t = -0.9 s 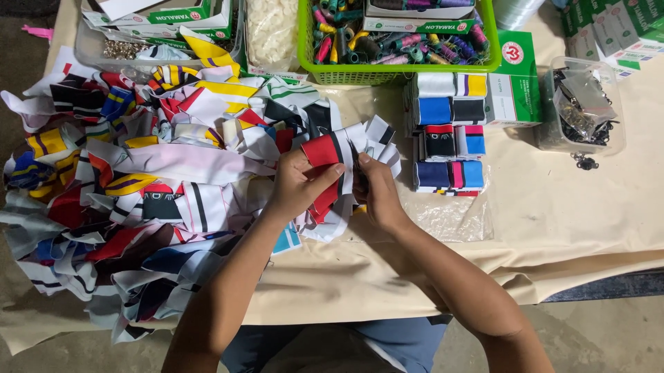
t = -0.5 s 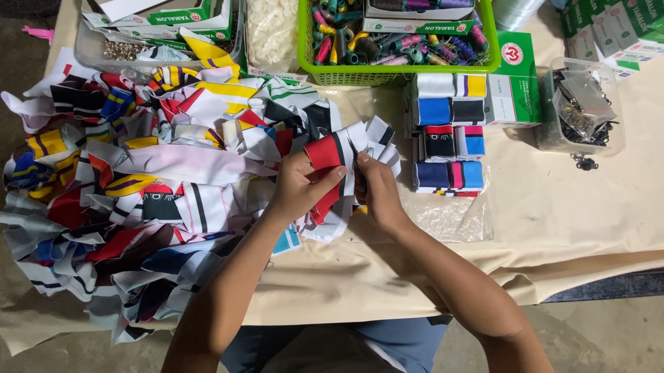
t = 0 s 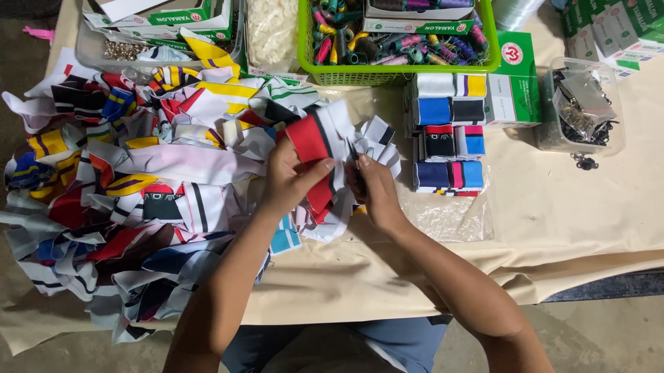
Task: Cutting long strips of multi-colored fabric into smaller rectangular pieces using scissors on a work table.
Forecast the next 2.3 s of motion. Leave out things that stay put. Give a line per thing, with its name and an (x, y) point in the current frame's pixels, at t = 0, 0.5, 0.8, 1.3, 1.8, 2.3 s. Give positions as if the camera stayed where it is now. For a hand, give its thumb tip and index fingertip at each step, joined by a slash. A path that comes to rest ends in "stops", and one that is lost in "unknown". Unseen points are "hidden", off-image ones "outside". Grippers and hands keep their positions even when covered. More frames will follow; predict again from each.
red, black and white fabric strip: (319, 153) (327, 179) (327, 173) (312, 162) (325, 162) (326, 165)
small dark scissors: (354, 169) (369, 163) (384, 151) (347, 173) stops
left hand: (335, 161)/(328, 148) (334, 148)/(333, 164) (316, 139)/(321, 157) (316, 141)/(312, 131) (340, 159)/(331, 151) (343, 160)/(335, 150)
right hand: (362, 155)/(348, 182) (337, 161)/(348, 176) (357, 149)/(360, 155) (351, 154)/(339, 185) (359, 158)/(345, 186) (360, 160)/(350, 189)

